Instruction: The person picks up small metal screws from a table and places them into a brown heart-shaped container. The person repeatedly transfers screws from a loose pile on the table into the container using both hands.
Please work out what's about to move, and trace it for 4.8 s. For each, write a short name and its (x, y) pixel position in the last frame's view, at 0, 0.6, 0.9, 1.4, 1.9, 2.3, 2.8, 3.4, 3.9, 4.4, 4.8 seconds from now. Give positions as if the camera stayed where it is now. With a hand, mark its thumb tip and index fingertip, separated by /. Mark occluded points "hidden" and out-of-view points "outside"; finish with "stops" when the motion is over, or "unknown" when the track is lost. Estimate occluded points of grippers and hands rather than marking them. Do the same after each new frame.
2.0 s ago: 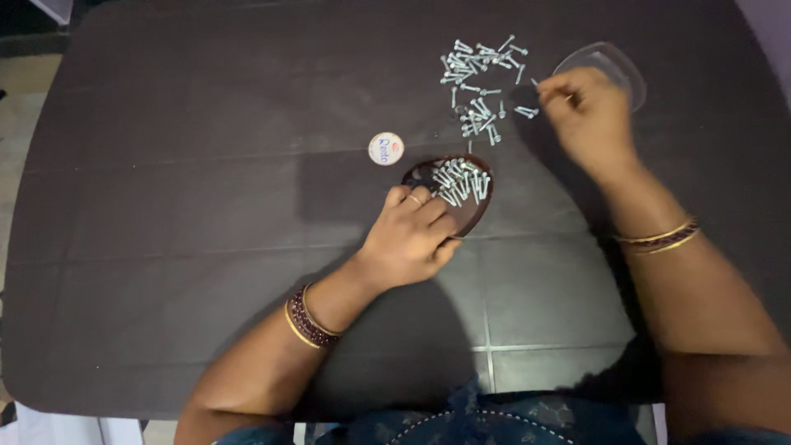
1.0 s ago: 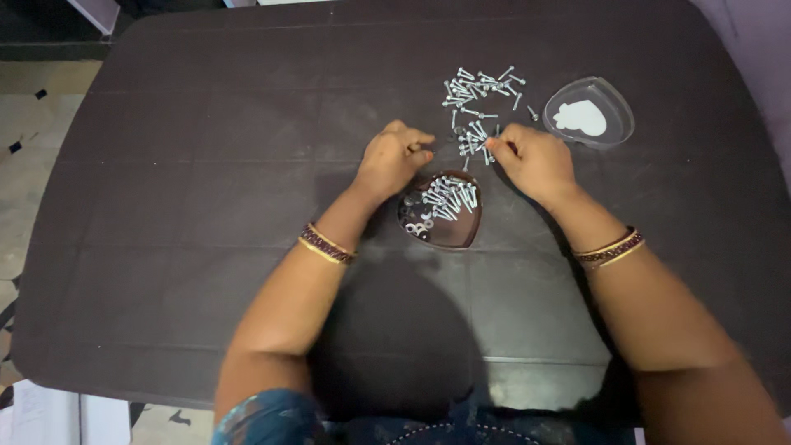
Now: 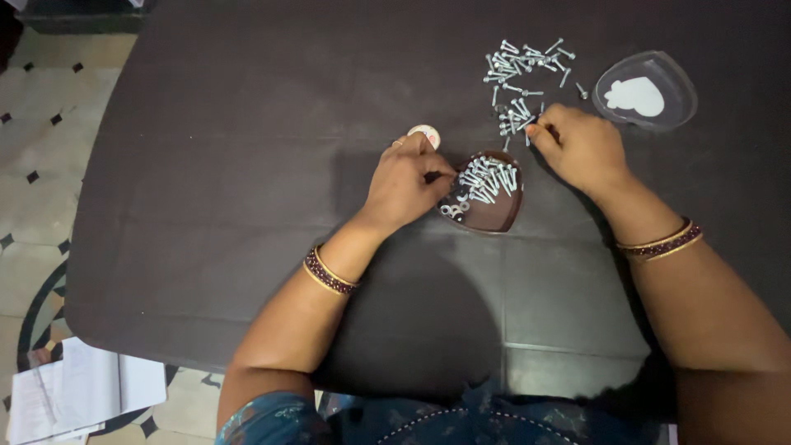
left hand: (448, 182)/(450, 176) (462, 127)/(468, 119) (478, 140)/(485, 134) (483, 144)/(488, 125) (486, 149)/(497, 126) (486, 155)/(501, 128) (461, 163)/(459, 163) (448, 165)/(440, 161) (450, 168)/(458, 163) stops
right hand: (529, 130)/(544, 132) (521, 146)/(546, 134) (522, 143)/(540, 138) (549, 129)/(552, 116) (542, 138)/(547, 131) (521, 130)/(515, 131) (536, 122)/(532, 125) (529, 132)/(530, 128) (525, 142)/(529, 138) stops

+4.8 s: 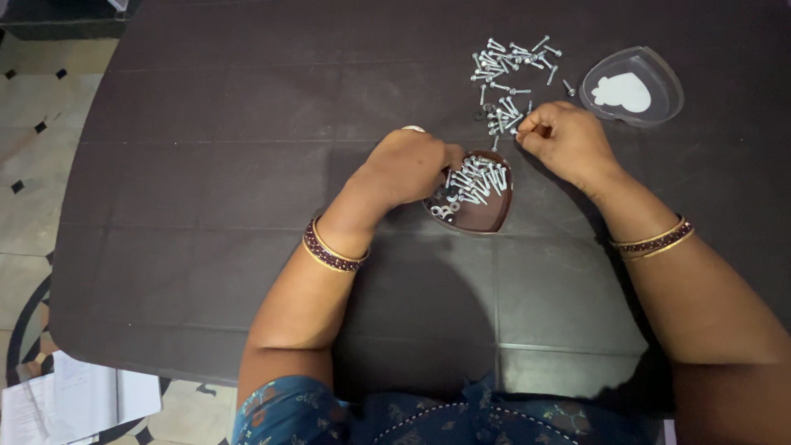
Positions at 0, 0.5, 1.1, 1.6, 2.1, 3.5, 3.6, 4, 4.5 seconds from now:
silver screw: (517, 133) (515, 133) (505, 139) (525, 135) (500, 177) hidden hidden hidden hidden
silver screw: (494, 145) (494, 145) (494, 145) (494, 145) (494, 145) (494, 148) (495, 152) (532, 125) (475, 175)
left hand: (443, 169)/(455, 165) (454, 169)/(454, 161) (480, 143)/(488, 125) (440, 136)/(449, 139) (454, 166)/(458, 169) (442, 131)/(451, 126) (432, 129)/(446, 121) (466, 159)/(473, 146) (471, 150)/(479, 142)
right hand: (523, 140)/(525, 133) (522, 139)/(524, 132) (514, 144)/(520, 142) (528, 139)/(523, 126) (501, 176)/(503, 164) (510, 161)/(489, 147) (505, 162)/(494, 152) (539, 127)/(530, 112) (485, 182)/(481, 173)

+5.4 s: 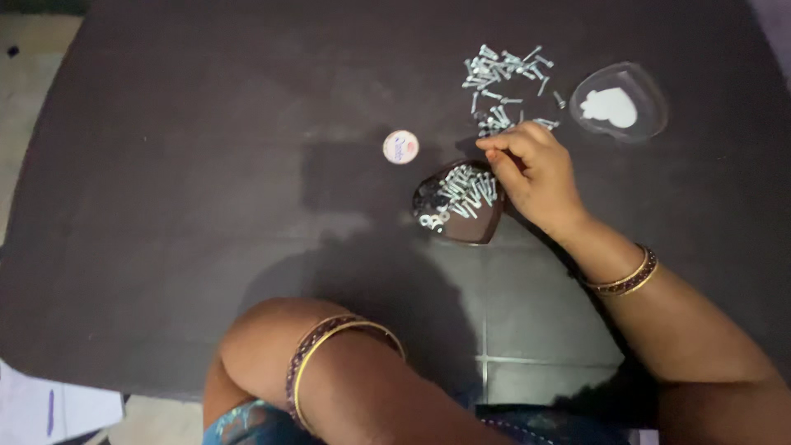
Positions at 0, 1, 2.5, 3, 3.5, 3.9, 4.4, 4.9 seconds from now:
metal washer: hidden hidden (484, 114) (478, 141) (463, 156) (450, 201) hidden hidden
left hand: (552, 311)/(651, 264) (521, 233)/(524, 174) (434, 138)/(439, 132) (463, 160)/(462, 144) (452, 161)/(456, 162) (418, 128)/(427, 123) (440, 152)/(447, 137) (450, 159)/(458, 140)
right hand: (489, 154)/(483, 144) (523, 121)/(514, 111) (495, 117)/(489, 106) (496, 136)/(487, 125) (468, 160)/(465, 151) (458, 202)/(449, 197) (527, 115)/(524, 105) (485, 139)/(472, 114)

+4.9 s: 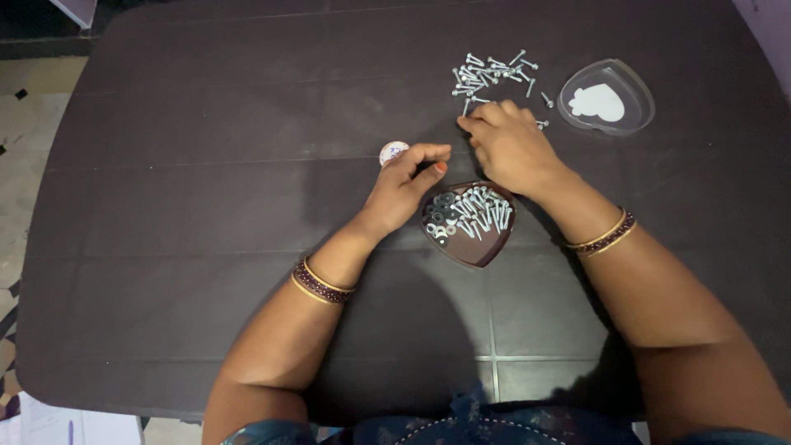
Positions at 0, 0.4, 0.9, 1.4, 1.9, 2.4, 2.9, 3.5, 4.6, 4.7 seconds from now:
small metal washer: (462, 121) (472, 121) (473, 134) (478, 145) (471, 145) (447, 164) (451, 170) (444, 228) hidden hidden
black washer: hidden (464, 147) (464, 147) (464, 147) (464, 147) (464, 147) (464, 147) (464, 147) (481, 131) (480, 130)
left hand: (442, 167)/(449, 149) (442, 162)/(450, 149) (445, 160)/(451, 148) (446, 162)/(452, 150) (450, 166)/(451, 151) (440, 162)/(444, 163) (438, 169)/(445, 169) (423, 152)/(434, 147) (445, 173)/(452, 155) (444, 171)/(453, 154)
right hand: (476, 146)/(462, 122) (481, 125)/(476, 114) (482, 140)/(474, 130) (482, 152)/(488, 144) (477, 154)/(481, 144) (453, 168)/(454, 160) (459, 170)/(452, 163) (450, 226)/(449, 221) (487, 132)/(485, 125) (487, 129)/(485, 124)

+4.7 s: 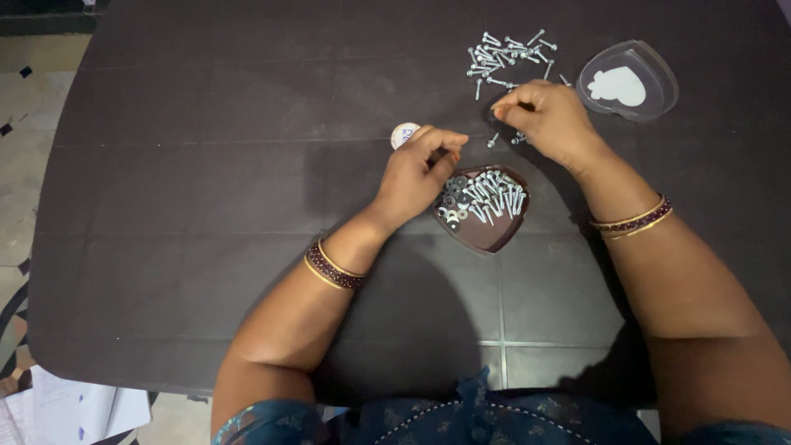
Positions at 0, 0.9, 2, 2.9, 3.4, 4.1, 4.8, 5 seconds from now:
black washer: (492, 114) (455, 136) (459, 206) hidden hidden hidden hidden hidden
black washer: hidden hidden (436, 150) (442, 133) (461, 135) (464, 196) hidden hidden
left hand: (454, 155)/(464, 138) (446, 139)/(446, 134) (403, 121)/(395, 100) (437, 134)/(441, 131) (445, 147)/(459, 145) (445, 176)/(451, 162) (449, 186)/(457, 165) (449, 182)/(456, 165)
right hand: (499, 113)/(497, 108) (467, 140)/(462, 131) (464, 202)/(463, 195) (481, 125)/(485, 116) (468, 134)/(467, 132) (472, 190)/(467, 186) (519, 117)/(519, 114) (595, 62)/(597, 64)

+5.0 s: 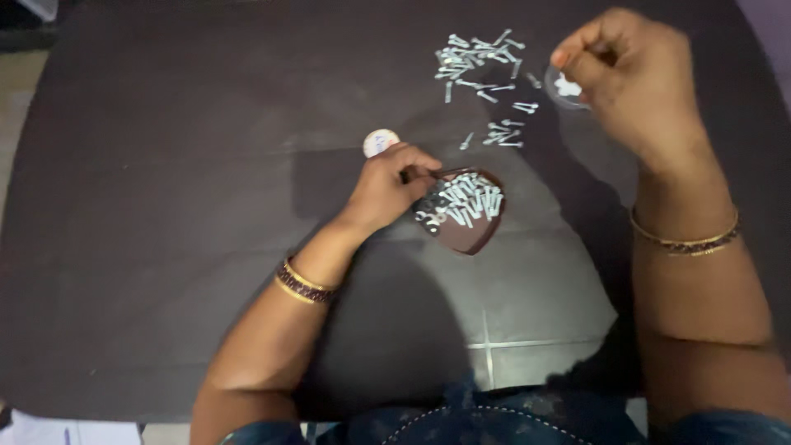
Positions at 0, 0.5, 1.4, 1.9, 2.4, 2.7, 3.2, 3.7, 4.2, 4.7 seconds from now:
brown heart-shaped container: (460, 209) (460, 209) (452, 203) (445, 199) stops
silver screw with washer: (534, 82) (512, 79) (466, 134) (465, 158) (444, 171) (446, 170) hidden hidden hidden hidden
silver screw: (524, 108) (524, 108) (524, 108) (524, 108) (524, 108) (524, 108) (524, 108) (490, 123) (454, 164) (452, 180)
left hand: (429, 184)/(435, 166) (427, 167)/(425, 159) (414, 168)/(425, 157) (408, 165)/(417, 154) (426, 169)/(431, 159) (429, 169)/(434, 161) (423, 158)/(428, 132) (429, 159)/(441, 142) (451, 179)/(451, 149) (454, 184)/(451, 173)
right hand: (565, 56)/(567, 59) (536, 89)/(516, 82) (471, 132)/(459, 124) (465, 157)/(468, 148) (451, 176)/(451, 165) (451, 177)/(456, 169) (525, 102)/(516, 86) (489, 128)/(489, 117) (463, 164)/(460, 159) (459, 174)/(457, 162)

